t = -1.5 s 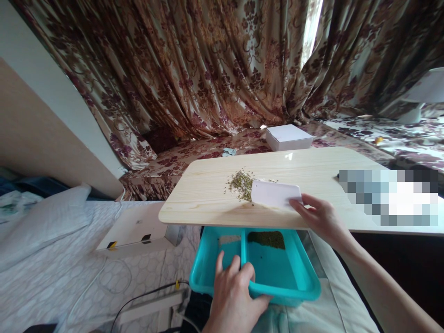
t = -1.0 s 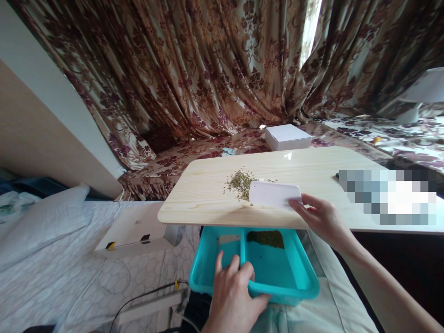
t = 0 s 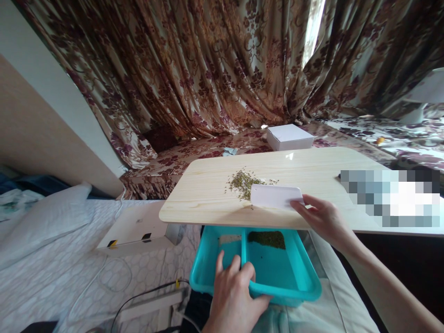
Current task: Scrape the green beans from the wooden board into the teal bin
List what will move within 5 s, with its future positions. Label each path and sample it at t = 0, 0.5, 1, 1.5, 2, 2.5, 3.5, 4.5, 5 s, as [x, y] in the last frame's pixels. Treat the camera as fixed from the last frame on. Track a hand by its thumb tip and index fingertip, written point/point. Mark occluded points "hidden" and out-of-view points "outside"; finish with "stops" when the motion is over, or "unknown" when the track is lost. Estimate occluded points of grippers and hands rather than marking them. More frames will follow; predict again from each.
white flat plastic scraper: [276, 197] [279, 195] [274, 193] [279, 194] [275, 200] [270, 197] [277, 192] [271, 197] [282, 210]
teal two-compartment bin: [255, 264] [255, 264] [254, 264] [254, 264] [254, 264] [254, 265] [254, 264] [243, 265] [245, 266]
left hand: [259, 287]/[253, 287] [259, 287]/[253, 287] [258, 287]/[252, 286] [259, 287]/[252, 287] [258, 286]/[253, 286] [258, 287]/[253, 287] [258, 287]/[252, 287] [248, 288]/[241, 287] [253, 287]/[246, 286]
right hand: [291, 201]/[288, 204] [295, 200]/[291, 202] [289, 198]/[286, 202] [294, 200]/[291, 204] [291, 203]/[288, 209] [285, 200]/[284, 205] [292, 197]/[289, 200] [285, 201]/[282, 204] [299, 211]/[294, 214]

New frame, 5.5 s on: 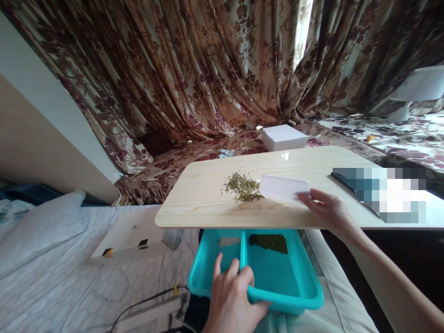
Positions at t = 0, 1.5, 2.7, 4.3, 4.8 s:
white flat plastic scraper: [284, 189] [298, 197] [296, 188] [297, 185] [298, 185]
right hand: [299, 196]/[295, 198] [304, 204]/[301, 191] [310, 189]/[308, 184] stops

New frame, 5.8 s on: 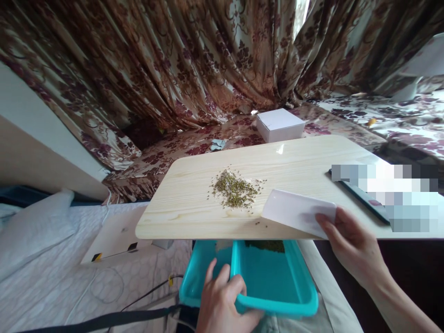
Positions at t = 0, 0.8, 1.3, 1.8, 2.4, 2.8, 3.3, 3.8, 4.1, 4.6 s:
white flat plastic scraper: [298, 213] [286, 211] [277, 201] [268, 196] [261, 199] [260, 204] [264, 210] [267, 205] [262, 204] [260, 207]
teal two-compartment bin: [248, 276] [237, 271] [237, 270] [234, 269] [232, 270] [231, 272] [226, 272] [223, 271] stops
pile of green mung beans: [234, 190] [234, 190] [231, 188] [229, 187] [226, 188] [225, 191] [225, 192] [227, 192] [225, 193] [223, 194]
left hand: [245, 296]/[240, 299] [243, 290]/[236, 293] [243, 289]/[235, 291] [240, 289]/[233, 291] [238, 289]/[230, 291] [236, 291]/[229, 294] [232, 292]/[226, 295] stops
right hand: [315, 216]/[317, 217] [301, 210]/[302, 208] [293, 202]/[291, 199] [281, 197]/[281, 196] [272, 197]/[272, 195] [272, 202]/[271, 199] [277, 209]/[277, 204] [279, 204]/[279, 202] [275, 203]/[274, 200] [272, 205]/[272, 202]

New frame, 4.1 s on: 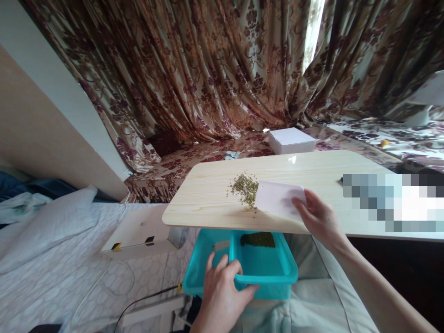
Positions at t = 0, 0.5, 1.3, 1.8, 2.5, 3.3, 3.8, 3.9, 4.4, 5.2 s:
white flat plastic scraper: [280, 200] [279, 201] [274, 201] [271, 199] [266, 205] [269, 213] [246, 205] [245, 211] [295, 189] [290, 194]
teal two-compartment bin: [241, 262] [240, 262] [239, 262] [238, 261] [233, 261] [231, 262] [218, 263] [217, 263] [257, 270] [252, 268]
left hand: [248, 283]/[241, 282] [248, 282]/[242, 282] [248, 282]/[241, 281] [246, 280]/[240, 280] [243, 277]/[235, 278] [241, 278]/[233, 278] [229, 278]/[220, 280] [228, 278]/[219, 280] [263, 289]/[253, 286] [258, 287]/[252, 287]
right hand: [292, 198]/[291, 197] [290, 198]/[289, 197] [287, 199]/[288, 203] [283, 197]/[282, 198] [279, 202]/[278, 204] [282, 211]/[283, 213] [256, 203]/[258, 207] [255, 209]/[259, 214] [306, 188]/[307, 189] [300, 190]/[301, 190]

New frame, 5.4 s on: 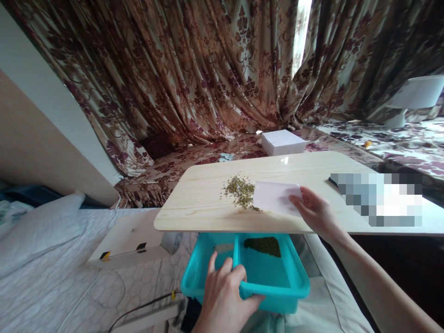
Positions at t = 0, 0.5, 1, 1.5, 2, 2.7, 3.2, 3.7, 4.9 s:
white flat plastic scraper: [277, 198] [279, 201] [283, 202] [285, 205] [284, 206] [283, 208] [282, 209] [277, 208] [276, 210]
right hand: [287, 194]/[290, 197] [290, 197]/[291, 199] [295, 200]/[296, 200] [298, 202]/[301, 204] [297, 204]/[300, 205] [296, 207]/[297, 206] [296, 207]/[296, 205] [292, 205]/[293, 205] [288, 207]/[291, 209]

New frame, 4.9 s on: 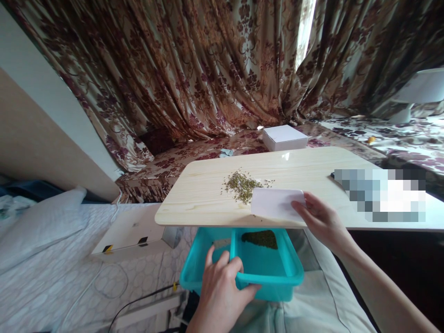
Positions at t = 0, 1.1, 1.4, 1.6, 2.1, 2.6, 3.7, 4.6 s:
white flat plastic scraper: [277, 204] [281, 198] [279, 198] [278, 199] [281, 203] [282, 202] [278, 201] [266, 194]
right hand: [290, 202]/[293, 204] [292, 194]/[292, 194] [291, 195]/[291, 194] [289, 196]/[290, 197] [294, 199]/[296, 199] [294, 199]/[296, 200] [291, 198]/[291, 199] [277, 191]/[279, 196]

